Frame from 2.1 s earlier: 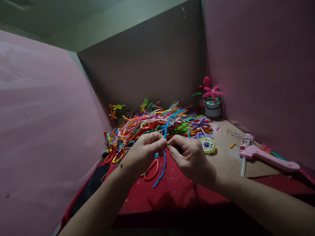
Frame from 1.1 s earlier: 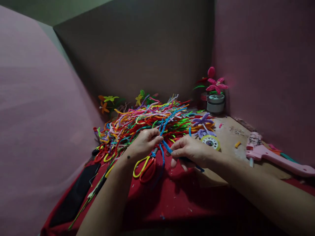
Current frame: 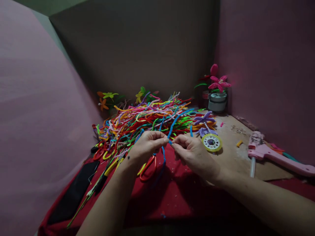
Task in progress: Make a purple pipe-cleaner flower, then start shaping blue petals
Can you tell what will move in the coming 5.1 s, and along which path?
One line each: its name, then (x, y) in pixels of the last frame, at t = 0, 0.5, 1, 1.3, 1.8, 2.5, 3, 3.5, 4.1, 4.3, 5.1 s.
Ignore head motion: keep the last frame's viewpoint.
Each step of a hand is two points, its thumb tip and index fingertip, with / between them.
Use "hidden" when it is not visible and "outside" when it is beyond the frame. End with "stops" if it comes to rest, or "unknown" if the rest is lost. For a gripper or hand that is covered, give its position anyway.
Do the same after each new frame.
bunch of blue pipe cleaners: (170, 142) (170, 153) (173, 154) (177, 150) (177, 154) (178, 156) (181, 158) (177, 155) (178, 151) (176, 152) (172, 145)
left hand: (171, 141)/(167, 145) (169, 148)/(164, 150) (169, 142)/(164, 146) (169, 140)/(166, 143) (170, 138)/(172, 140) (173, 142)/(175, 141) (174, 141)/(173, 142) (167, 137)/(164, 141) (171, 134)/(168, 144) (167, 132)/(164, 139) (166, 132)/(161, 136)
right hand: (173, 145)/(175, 153) (174, 143)/(166, 142) (173, 146)/(170, 150) (171, 143)/(168, 146) (172, 142)/(173, 146) (174, 142)/(175, 149) (174, 144)/(173, 150) (169, 151)/(172, 158) (171, 149)/(174, 157) (171, 155)/(176, 162) (171, 151)/(173, 156)

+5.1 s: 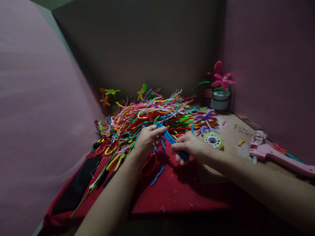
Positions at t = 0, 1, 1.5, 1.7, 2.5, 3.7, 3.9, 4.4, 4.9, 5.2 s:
bunch of blue pipe cleaners: (173, 142) (181, 151) (174, 144) (174, 144) (172, 144) (173, 144) (173, 145) (179, 133) (173, 141) (173, 141)
left hand: (167, 129)/(162, 133) (175, 135)/(171, 143) (168, 130)/(163, 136) (168, 130)/(163, 136) (162, 126)/(160, 131) (170, 130)/(166, 138) (170, 130)/(166, 138) (144, 120)/(146, 120) (169, 129)/(171, 132) (165, 126)/(167, 128)
right hand: (171, 148)/(173, 153) (173, 146)/(174, 150) (174, 148)/(174, 154) (174, 148)/(175, 154) (173, 150)/(174, 156) (172, 149)/(176, 156) (172, 149)/(175, 156) (178, 138)/(179, 144) (172, 146)/(175, 153) (172, 147)/(175, 155)

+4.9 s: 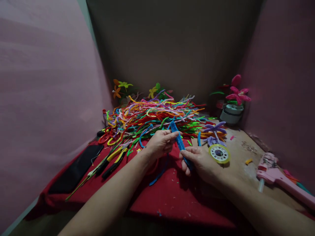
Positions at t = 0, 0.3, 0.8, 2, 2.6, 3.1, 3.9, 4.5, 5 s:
bunch of blue pipe cleaners: (181, 146) (181, 145) (179, 147) (179, 147) (178, 146) (176, 145) (177, 148) (182, 154) (183, 162)
left hand: (180, 133)/(180, 136) (176, 129)/(177, 131) (173, 130)/(166, 137) (179, 135)/(175, 141) (169, 127)/(165, 134) (166, 127)/(163, 134) (166, 127)/(163, 133) (181, 155)/(182, 157) (179, 163)/(174, 167)
right hand: (180, 150)/(180, 158) (179, 152)/(180, 160) (179, 152)/(180, 159) (178, 152)/(179, 160) (179, 152)/(181, 160) (179, 151)/(181, 160) (180, 154)/(182, 162) (180, 157)/(184, 165) (184, 166)/(193, 173)

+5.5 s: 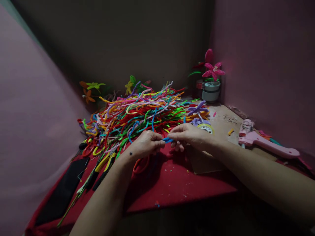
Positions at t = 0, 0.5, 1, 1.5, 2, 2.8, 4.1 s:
bunch of blue pipe cleaners: (167, 140) (167, 142) (163, 128) (161, 129) (168, 138) (167, 141) (174, 144)
left hand: (167, 144)/(163, 150) (169, 145)/(165, 152) (139, 115)/(141, 118) (151, 119)/(154, 122) (164, 128)/(164, 133) (158, 126)/(156, 133) (165, 127)/(167, 132)
right hand: (168, 136)/(170, 141) (167, 144)/(170, 149) (172, 130)/(174, 133) (170, 134)/(172, 136) (167, 142)/(167, 147) (165, 146)/(168, 153) (166, 141)/(167, 148)

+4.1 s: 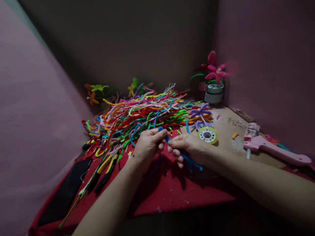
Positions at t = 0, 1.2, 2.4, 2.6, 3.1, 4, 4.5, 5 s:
bunch of blue pipe cleaners: (176, 147) (167, 139) (171, 150) (171, 153) (173, 154) (170, 133) (171, 133) (178, 138)
left hand: (168, 130)/(169, 135) (168, 130)/(164, 138) (172, 151)/(174, 151) (172, 153)/(173, 155) (173, 154)/(172, 158) (166, 138)/(168, 141) (168, 137)/(170, 138) (170, 140)/(172, 143)
right hand: (168, 144)/(169, 152) (167, 145)/(169, 152) (173, 155)/(173, 160) (174, 159)/(175, 164) (176, 160)/(181, 164) (172, 136)/(172, 137) (174, 138)/(172, 141) (175, 137)/(174, 138)

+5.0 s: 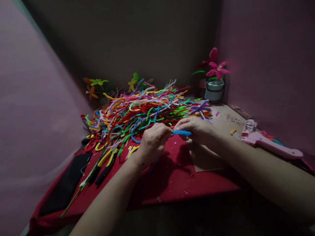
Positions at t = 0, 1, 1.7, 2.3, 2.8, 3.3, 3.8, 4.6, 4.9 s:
bunch of blue pipe cleaners: (178, 132) (178, 134) (179, 138) (180, 141) (168, 121) (166, 127) (169, 126) (168, 132) (169, 132)
left hand: (171, 134)/(173, 137) (170, 134)/(174, 138) (170, 133)/(172, 137) (169, 136)/(172, 141) (168, 124)/(167, 129) (173, 129)/(172, 133) (174, 129)/(173, 131) (165, 123)/(162, 128) (162, 120)/(159, 127)
right hand: (176, 131)/(175, 132) (177, 133)/(176, 133) (176, 133)/(171, 133) (173, 139)/(178, 143) (173, 128)/(176, 132) (172, 135)/(175, 139) (173, 135)/(175, 139) (175, 140)/(180, 144) (173, 141)/(179, 144)

